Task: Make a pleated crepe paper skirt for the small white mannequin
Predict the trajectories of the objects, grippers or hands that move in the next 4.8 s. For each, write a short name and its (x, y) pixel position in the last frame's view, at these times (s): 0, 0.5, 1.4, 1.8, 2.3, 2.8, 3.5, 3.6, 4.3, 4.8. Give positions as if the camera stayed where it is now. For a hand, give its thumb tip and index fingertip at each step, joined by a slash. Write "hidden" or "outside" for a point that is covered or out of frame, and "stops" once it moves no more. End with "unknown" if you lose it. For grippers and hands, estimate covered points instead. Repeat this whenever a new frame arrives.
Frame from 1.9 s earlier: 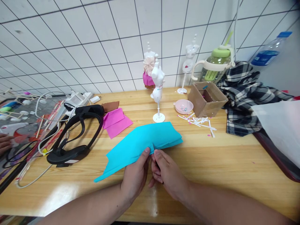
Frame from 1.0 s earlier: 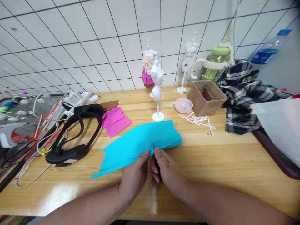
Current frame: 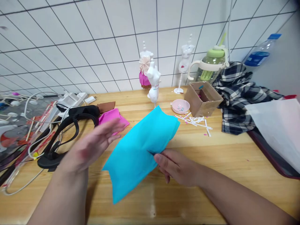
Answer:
large turquoise crepe paper sheet: (138, 151) (135, 167) (139, 165) (139, 165) (139, 165) (140, 166) (139, 167) stops
left hand: (95, 152)/(121, 135) (142, 156)/(146, 151) (142, 156)/(145, 148) (144, 155)/(145, 145) (143, 155)/(145, 146) (144, 155)/(145, 146) (146, 156)/(146, 145) stops
right hand: (156, 155)/(165, 171) (157, 149)/(161, 163) (154, 149)/(160, 163) (153, 150)/(160, 163) (152, 152)/(162, 163) (153, 152)/(163, 164) (152, 152)/(157, 163) (152, 152)/(156, 163) (152, 154)/(156, 165) (152, 151)/(161, 164)

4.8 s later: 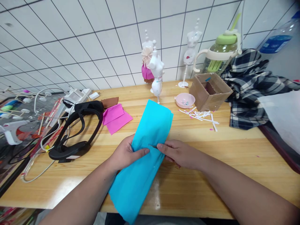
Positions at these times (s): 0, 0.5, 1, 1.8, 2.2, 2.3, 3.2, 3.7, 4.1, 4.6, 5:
black thread snips: (157, 148) (158, 146) (158, 144) (155, 147) (155, 146) (154, 146) (155, 147) (156, 147) (153, 149) (157, 142) (175, 141)
left hand: (150, 151)/(151, 140) (149, 147)/(150, 139) (148, 146)/(147, 135) (152, 150)/(152, 137) (149, 147)/(149, 137) (148, 146)/(148, 136) (152, 149)/(152, 136) (152, 149)/(152, 135) (153, 152)/(152, 140) (151, 145)/(152, 130) (145, 139)/(146, 131)
right hand: (155, 145)/(164, 157) (155, 144)/(162, 150) (157, 143)/(162, 152) (152, 147)/(157, 154) (152, 146)/(154, 151) (153, 146)/(154, 151) (154, 146)/(155, 149) (155, 145)/(155, 148) (152, 148)/(152, 150) (155, 142)/(152, 145) (167, 133)/(168, 148)

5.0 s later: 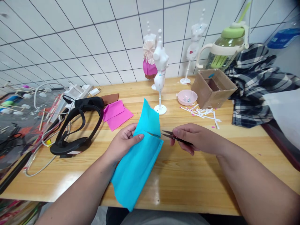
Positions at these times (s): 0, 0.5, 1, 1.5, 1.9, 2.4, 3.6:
large turquoise crepe paper sheet: (138, 156) (140, 161) (139, 161) (138, 167) (138, 169) (138, 169) (137, 173)
black thread snips: (177, 137) (160, 142) (161, 142) (156, 142) stops
left hand: (146, 136)/(147, 128) (150, 142)/(151, 125) (150, 142)/(151, 124) (153, 146)/(155, 126) (154, 148)/(157, 128) (154, 147)/(158, 130) (156, 150)/(153, 123)
right hand: (169, 130)/(169, 145) (159, 140)/(162, 150) (160, 140)/(165, 150) (156, 143)/(161, 151) (155, 142)/(154, 149) (154, 141)/(154, 149) (153, 142)/(157, 150)

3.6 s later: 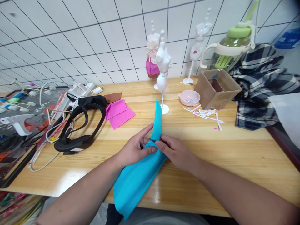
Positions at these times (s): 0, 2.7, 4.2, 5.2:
large turquoise crepe paper sheet: (138, 171) outside stops
small turquoise crepe paper piece: hidden (156, 141) (164, 140) (175, 140)
black thread snips: (156, 142) hidden hidden (197, 122)
left hand: (157, 149)/(155, 123) (149, 138)/(152, 139) (145, 149)/(158, 135) (162, 161)/(165, 137)

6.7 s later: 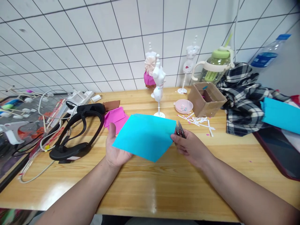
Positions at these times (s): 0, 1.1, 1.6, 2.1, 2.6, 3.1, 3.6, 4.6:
small turquoise crepe paper piece: (145, 136) (148, 134) (150, 138) (147, 137) (142, 133) (159, 149) (152, 146) (151, 143)
black thread snips: (181, 132) (176, 134) (171, 140) (175, 136) (181, 132) (180, 133) (177, 146) (179, 139)
left hand: (122, 126)/(139, 122) (147, 135)/(151, 130) (151, 145)/(158, 135) (150, 140)/(156, 134) (141, 132)/(146, 125) (117, 148)/(157, 137) (146, 146)/(150, 136) (141, 141)/(143, 132)
right hand: (170, 136)/(175, 137) (164, 136)/(168, 134) (159, 141)/(163, 140) (164, 139)/(167, 135) (169, 131)/(168, 135) (169, 143)/(165, 134) (169, 152)/(169, 152) (178, 129)/(180, 141)

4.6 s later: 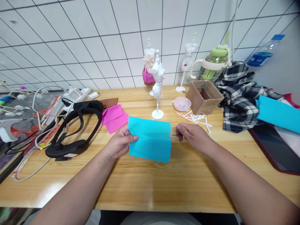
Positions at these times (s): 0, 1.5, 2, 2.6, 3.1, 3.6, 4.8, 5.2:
black thread snips: (177, 135) (173, 144) stops
left hand: (139, 137)/(142, 129) (139, 141)/(140, 130) (140, 140)/(142, 131) (138, 134)/(140, 129) (143, 137)/(138, 125) (143, 135)/(137, 125) stops
right hand: (176, 126)/(179, 137) (170, 133)/(176, 149) (171, 135)/(174, 147) (173, 134)/(177, 144) (172, 135)/(175, 147) (173, 133)/(176, 144) stops

